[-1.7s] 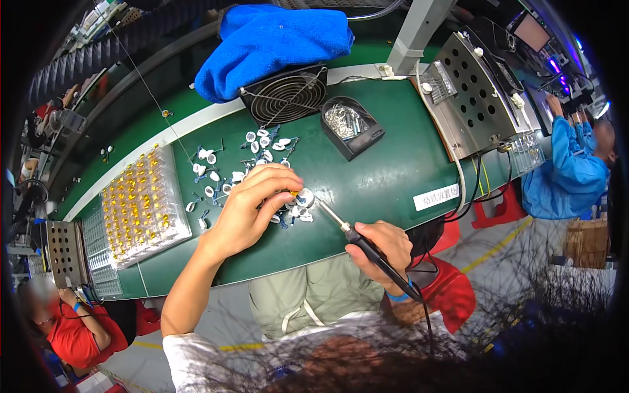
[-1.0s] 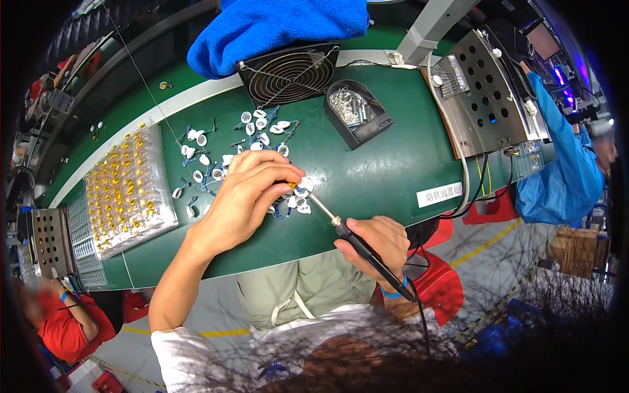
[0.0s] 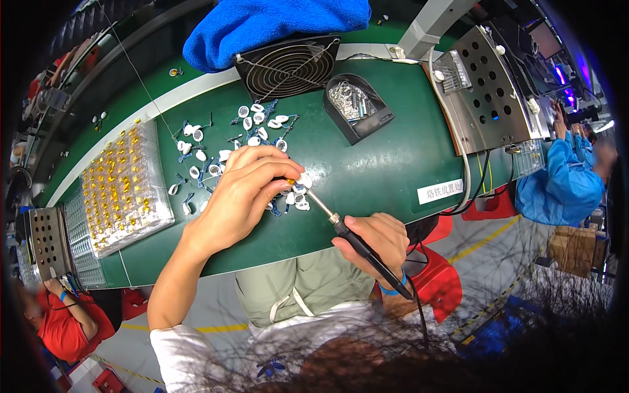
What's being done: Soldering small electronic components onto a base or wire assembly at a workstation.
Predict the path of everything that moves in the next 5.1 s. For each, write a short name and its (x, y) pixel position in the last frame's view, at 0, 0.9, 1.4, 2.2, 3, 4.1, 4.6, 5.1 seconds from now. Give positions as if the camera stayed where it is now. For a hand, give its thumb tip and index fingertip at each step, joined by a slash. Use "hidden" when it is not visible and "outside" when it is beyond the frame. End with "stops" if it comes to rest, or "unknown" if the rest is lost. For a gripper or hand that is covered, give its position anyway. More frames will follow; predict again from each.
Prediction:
black soldering iron: (354, 240) (340, 206) (337, 205) (334, 205) (364, 243) (353, 243) (358, 242) (374, 220)
left hand: (284, 187)/(294, 176) (289, 186)/(295, 175) (299, 192)/(303, 177) (289, 192)/(295, 183) stops
right hand: (331, 240)/(349, 220) (310, 204)/(322, 174) (307, 194)/(317, 166) (309, 196)/(319, 169) (343, 244)/(359, 216) (330, 240)/(345, 218) (333, 241)/(350, 218) (344, 219)/(366, 190)

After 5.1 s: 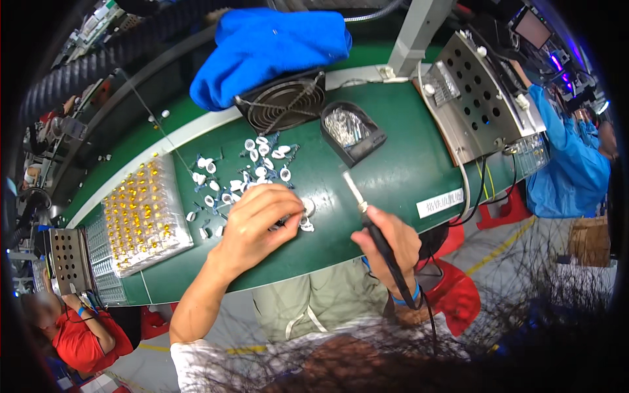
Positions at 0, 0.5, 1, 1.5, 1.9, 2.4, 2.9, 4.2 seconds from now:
black soldering iron: (377, 236) (370, 251) (368, 254) (366, 255) (366, 255) (366, 255) (379, 195) (361, 223)
left hand: (295, 214)/(298, 208) (298, 205)/(300, 197) (301, 206)/(302, 198) (299, 208)/(300, 198) (300, 207)/(302, 197) (298, 207)/(300, 198) (293, 212)/(297, 204) (241, 193)/(235, 187)
right hand: (350, 236)/(367, 208) (350, 253)/(360, 230) (345, 257)/(355, 235) (344, 258)/(353, 234) (345, 258)/(352, 234) (345, 259)/(354, 235) (369, 182)/(365, 152) (345, 220)/(336, 209)

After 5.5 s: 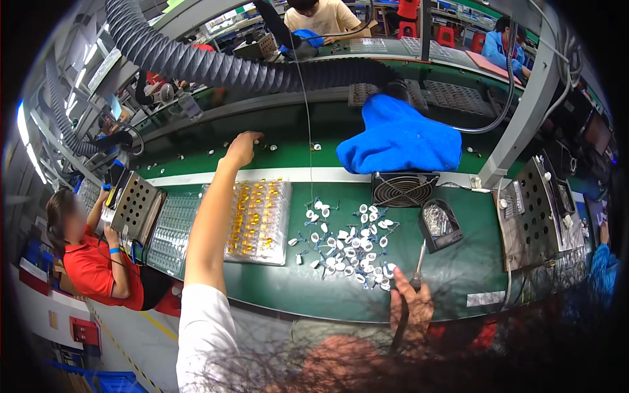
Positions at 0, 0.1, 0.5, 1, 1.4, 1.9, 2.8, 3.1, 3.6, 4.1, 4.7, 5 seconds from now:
black soldering iron: (414, 290) (413, 290) (417, 292) (417, 295) (413, 293) (416, 298) (413, 321) (410, 320) (410, 320) (414, 322) (421, 322) (415, 320)
small yellow component: hidden hidden hidden hidden hidden (304, 204) (385, 266) stops
left hand: (246, 148)/(261, 135) (247, 149)/(262, 140) (271, 154)/(273, 149) (276, 180)/(285, 172) (266, 175)/(274, 165) (298, 210)/(296, 201) (380, 268)/(386, 261) (378, 268)/(384, 262) (378, 269)/(384, 264) (379, 269)/(385, 264) (379, 271)/(389, 262) (378, 270)/(390, 252)
right hand: (396, 292)/(399, 280) (394, 293)/(397, 282) (397, 292)/(402, 283) (400, 290)/(404, 282) (398, 289)/(401, 277) (400, 291)/(405, 284) (399, 315)/(415, 302) (396, 316)/(412, 301) (396, 317)/(412, 301) (399, 318)/(416, 301) (406, 318)/(422, 305) (400, 318)/(417, 302)

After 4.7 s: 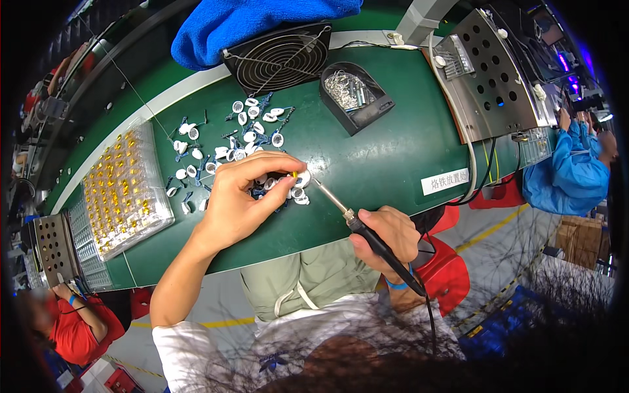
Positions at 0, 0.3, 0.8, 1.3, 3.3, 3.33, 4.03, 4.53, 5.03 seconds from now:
black soldering iron: (368, 235) (359, 235) (355, 235) (360, 236) (367, 193) (359, 196) (338, 202) (347, 193) (368, 203)
left hand: (288, 183)/(297, 167) (286, 182)/(293, 153) (286, 182)/(294, 154) (287, 182)/(295, 154) (199, 167)/(200, 162) (216, 173)/(216, 168) (285, 175)/(291, 151) (127, 153)/(130, 137) (168, 152)/(169, 137)
right hand: (347, 235)/(361, 212) (339, 235)/(353, 211) (334, 236)/(348, 211) (339, 237)/(354, 212) (345, 196)/(343, 178) (342, 196)/(339, 180) (322, 201)/(313, 192) (321, 196)/(320, 185) (337, 203)/(346, 188)

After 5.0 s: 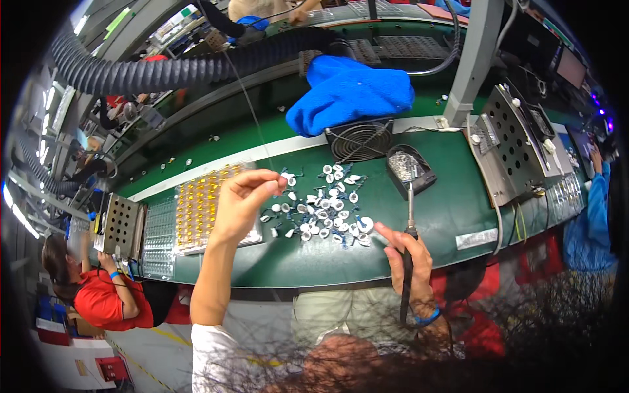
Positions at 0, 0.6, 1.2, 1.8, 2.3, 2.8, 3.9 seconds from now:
black soldering iron: (410, 246) (402, 271) (396, 272) (401, 272) (403, 273) hidden (398, 272)
small yellow component: (282, 183) (356, 216) (361, 222) (362, 222) (357, 219) stops
left hand: (272, 186)/(275, 175) (350, 218)/(356, 211) (354, 223)/(358, 217) (356, 223)/(360, 217) (353, 225)/(360, 206) (350, 222)/(365, 201) (352, 227)/(363, 215)
right hand: (387, 246)/(394, 232) (385, 269)/(401, 250) (379, 270)/(393, 253) (383, 272)/(399, 253) (384, 271)/(401, 254) unknown

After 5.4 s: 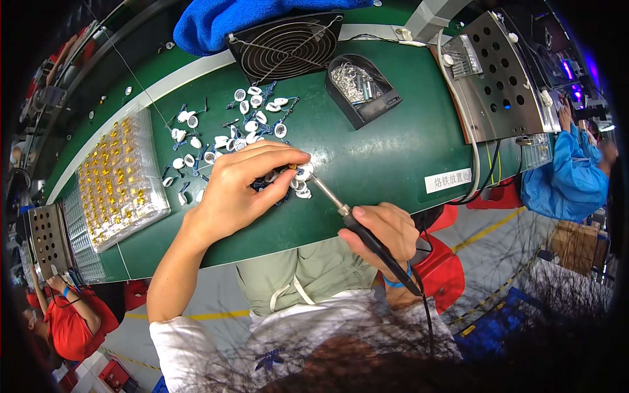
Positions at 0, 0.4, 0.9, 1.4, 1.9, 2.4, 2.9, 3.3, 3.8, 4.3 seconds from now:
black soldering iron: (363, 232) (387, 173) (370, 183) (380, 190) (371, 204) (337, 195) (352, 188) (355, 192) (376, 221) (361, 231)
small yellow component: hidden hidden hidden hidden hidden hidden (144, 189) (135, 185) (268, 143) (294, 164)
left hand: (290, 174)/(304, 157) (288, 179)/(298, 167) (136, 76)/(137, 70) (130, 82)/(132, 72) (276, 184)/(296, 171) (273, 172)/(281, 152) (137, 202)/(138, 186) (135, 195)/(136, 181) (256, 150)/(265, 137) (285, 168)/(292, 157)
right hand: (337, 232)/(354, 209) (367, 168)/(380, 140) (346, 184)/(350, 160) (358, 186)/(366, 162) (347, 188)/(357, 163) (323, 193)/(309, 180) (324, 191)/(322, 173) (328, 192)/(333, 175) (358, 229)/(369, 189) (337, 227)/(356, 207)

